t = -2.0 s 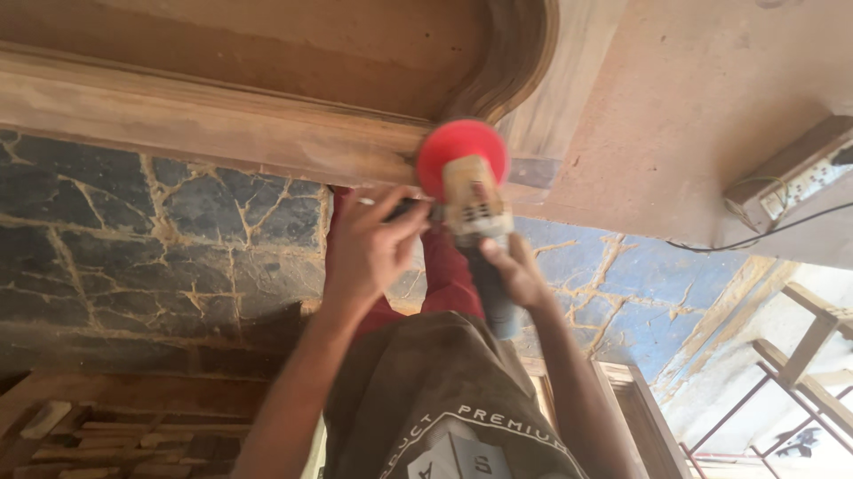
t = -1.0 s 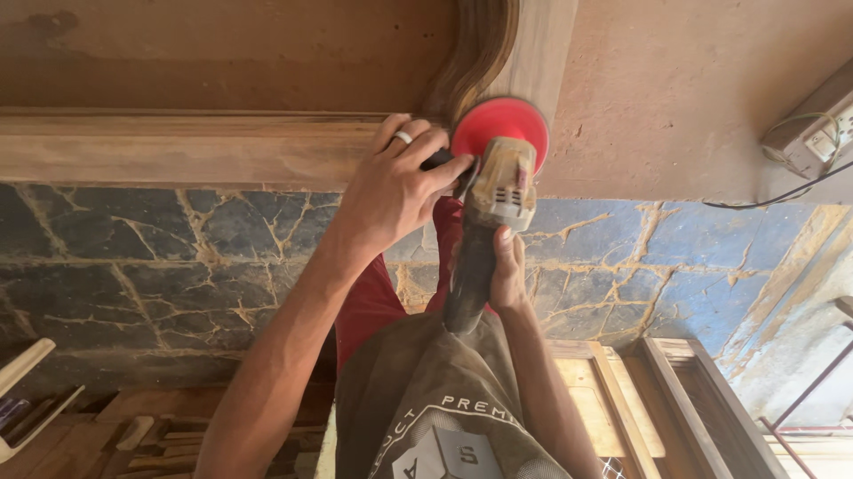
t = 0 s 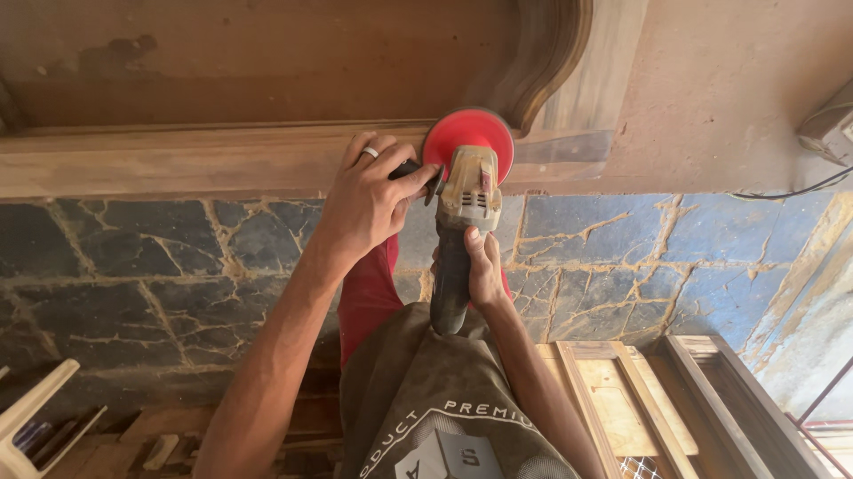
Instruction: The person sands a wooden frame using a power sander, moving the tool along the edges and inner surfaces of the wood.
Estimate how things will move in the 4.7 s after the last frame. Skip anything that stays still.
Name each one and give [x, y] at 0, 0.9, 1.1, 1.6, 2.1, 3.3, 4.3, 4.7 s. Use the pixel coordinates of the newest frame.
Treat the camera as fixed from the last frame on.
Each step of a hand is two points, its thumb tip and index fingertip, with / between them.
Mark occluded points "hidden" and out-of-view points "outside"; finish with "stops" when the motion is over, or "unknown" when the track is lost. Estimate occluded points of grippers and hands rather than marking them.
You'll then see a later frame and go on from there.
angle grinder sander with red disc: [467, 210] [405, 216] [383, 218] [337, 215] [279, 207] [250, 212] [53, 192] [2, 193]
left hand: [409, 192]/[436, 167] [341, 201]/[362, 177] [319, 205]/[336, 182] [268, 207]/[278, 183] [212, 203]/[221, 177] [192, 233]/[179, 214] outside outside
right hand: [478, 228]/[446, 232] [417, 223]/[395, 235] [393, 226]/[378, 237] [348, 224]/[346, 239] [287, 218]/[290, 226] [262, 224]/[292, 212] [59, 204]/[105, 207] outside/[52, 195]

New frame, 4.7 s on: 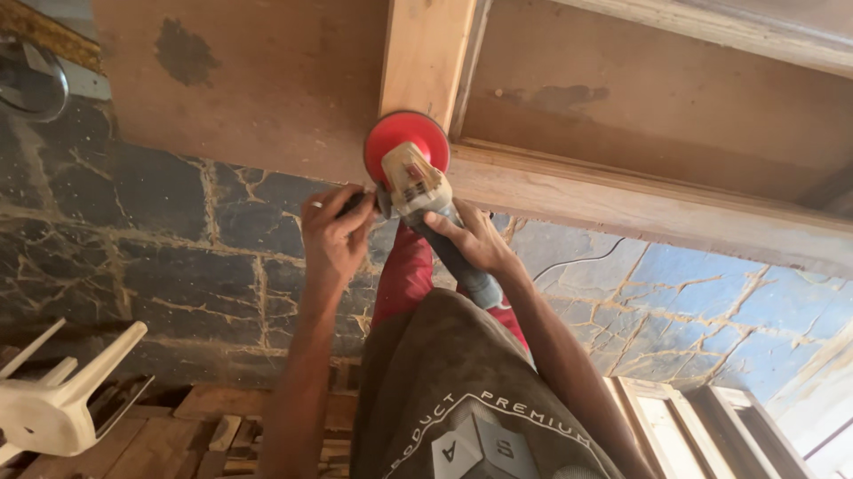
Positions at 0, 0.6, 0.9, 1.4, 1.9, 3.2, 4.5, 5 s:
angle grinder sander with red disc: [426, 202] [478, 223] [522, 234] [447, 207] [466, 10] [490, 201] [492, 187] [485, 69]
left hand: [373, 212]/[373, 194] [430, 236]/[433, 214] [473, 249]/[479, 230] [405, 223]/[401, 205] [400, 2]/outside [444, 229]/[436, 207] [449, 222]/[437, 204] [424, 83]/[430, 40]
right hand: [429, 218]/[428, 205] [484, 237]/[478, 229] [529, 251]/[521, 238] [458, 222]/[461, 205] [485, 11]/[463, 63] [503, 215]/[499, 207] [508, 200]/[514, 189] [514, 62]/[486, 99]

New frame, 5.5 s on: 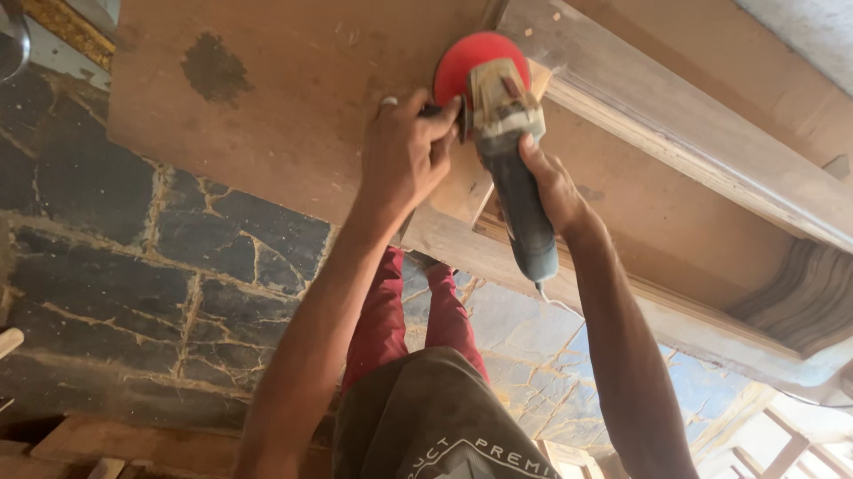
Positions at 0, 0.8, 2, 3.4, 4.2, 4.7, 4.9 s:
angle grinder sander with red disc: [508, 133] [436, 264] [512, 271] [597, 317] [482, 140] [531, 78] [576, 115]
left hand: [450, 129]/[459, 100] [396, 288]/[390, 268] [471, 297]/[466, 275] [566, 319]/[582, 303] [420, 146]/[426, 123] [479, 57]/[502, 39] [533, 95]/[550, 75]
right hand: [532, 134]/[494, 169] [449, 283]/[450, 249] [533, 286]/[519, 262] [603, 323]/[569, 324] [498, 145]/[473, 153] [542, 87]/[505, 115] [584, 122]/[539, 151]

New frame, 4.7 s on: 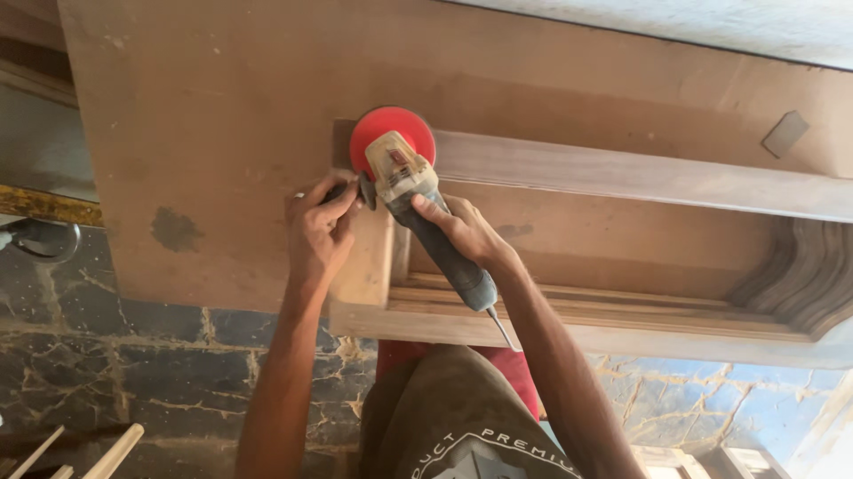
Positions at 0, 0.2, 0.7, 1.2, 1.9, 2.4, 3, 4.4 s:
angle grinder sander with red disc: [411, 190] [466, 200] [631, 207] [816, 274] [749, 408] outside outside outside
wooden door frame with arched opening: [620, 259] [620, 259] [620, 259] [620, 259] [620, 259] [499, 155] [432, 130] [382, 178]
left hand: [354, 199]/[364, 183] [414, 206]/[418, 189] [598, 204]/[608, 189] [806, 249]/[827, 239] [768, 407]/[800, 402] [482, 260]/[517, 218] [420, 250]/[431, 195] [568, 319]/[603, 279]
right hand: [418, 197]/[417, 211] [472, 205]/[461, 226] [640, 213]/[602, 228] [810, 282]/[769, 277] [729, 403]/[742, 407] outside outside outside

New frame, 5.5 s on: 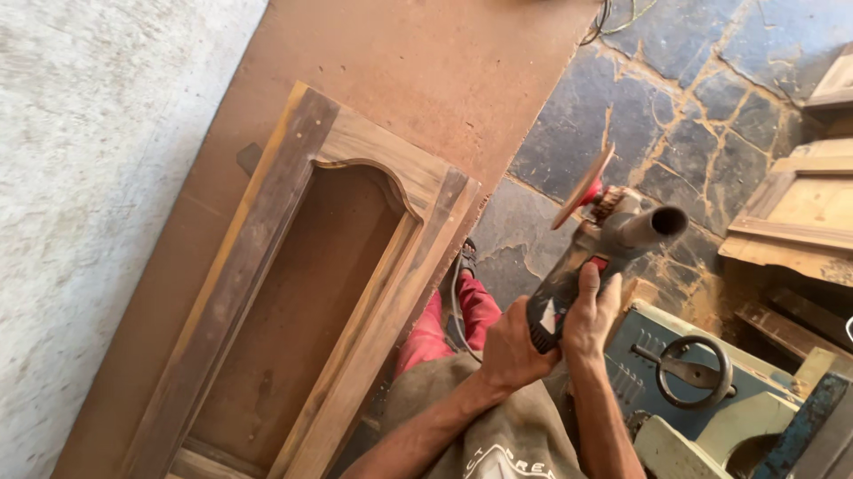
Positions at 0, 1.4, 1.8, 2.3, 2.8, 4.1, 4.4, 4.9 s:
angle grinder sander with red disc: [593, 250] [485, 272] [478, 257] [447, 255] [488, 261] [537, 275] [609, 272] [643, 257]
wooden door frame with arched opening: [296, 319] [296, 319] [296, 319] [296, 319] [296, 319] [296, 319] [296, 319] [273, 287]
left hand: [561, 335]/[535, 300] [498, 357]/[484, 321] [497, 342]/[483, 309] [471, 342]/[462, 317] [478, 354]/[474, 324] [507, 372]/[485, 324] [357, 360]/[304, 323] [312, 365]/[292, 337]
right hand: [588, 263]/[589, 262] [483, 290]/[480, 284] [477, 274]/[477, 266] [448, 273]/[453, 277] [482, 278]/[475, 272] [520, 285]/[532, 275] [591, 272]/[599, 260] [638, 254]/[633, 239]

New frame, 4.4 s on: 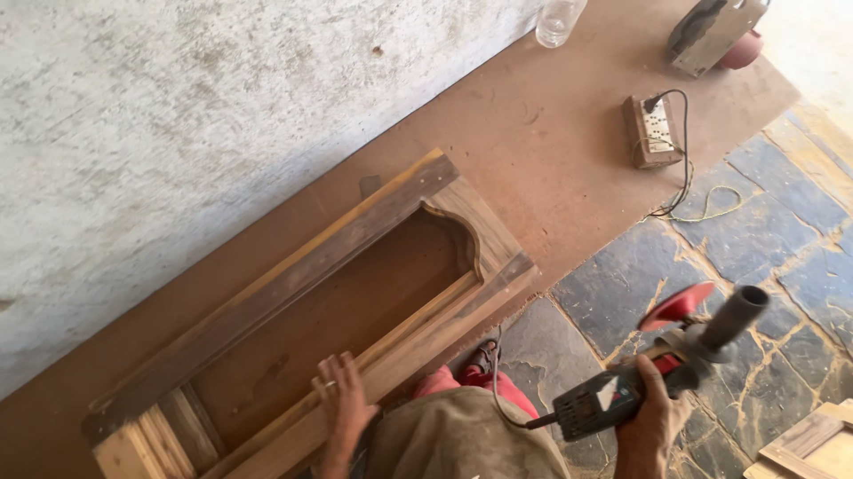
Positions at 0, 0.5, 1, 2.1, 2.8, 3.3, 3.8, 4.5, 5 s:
angle grinder sander with red disc: [662, 367] [697, 357] [759, 424] [778, 402] [796, 453] [802, 446] [820, 391] [839, 350] [669, 275]
wooden door frame with arched opening: [327, 333] [317, 320] [354, 284] [351, 309] [304, 314] [324, 314] [342, 321] [372, 307] [357, 333]
left hand: [381, 409]/[347, 354] [335, 401]/[328, 366] [264, 400]/[279, 336] [236, 383]/[214, 349] [278, 272]/[251, 239] [322, 248]/[284, 237] [399, 378]/[372, 329] [412, 382]/[400, 350] [602, 374]/[571, 311]
right hand: [645, 362]/[652, 356] [694, 351]/[687, 340] [754, 407]/[719, 397] [765, 392]/[752, 385] [757, 407]/[735, 394] [777, 421]/[738, 410] [804, 381]/[763, 377] [792, 324]/[763, 321] [658, 283]/[649, 273]

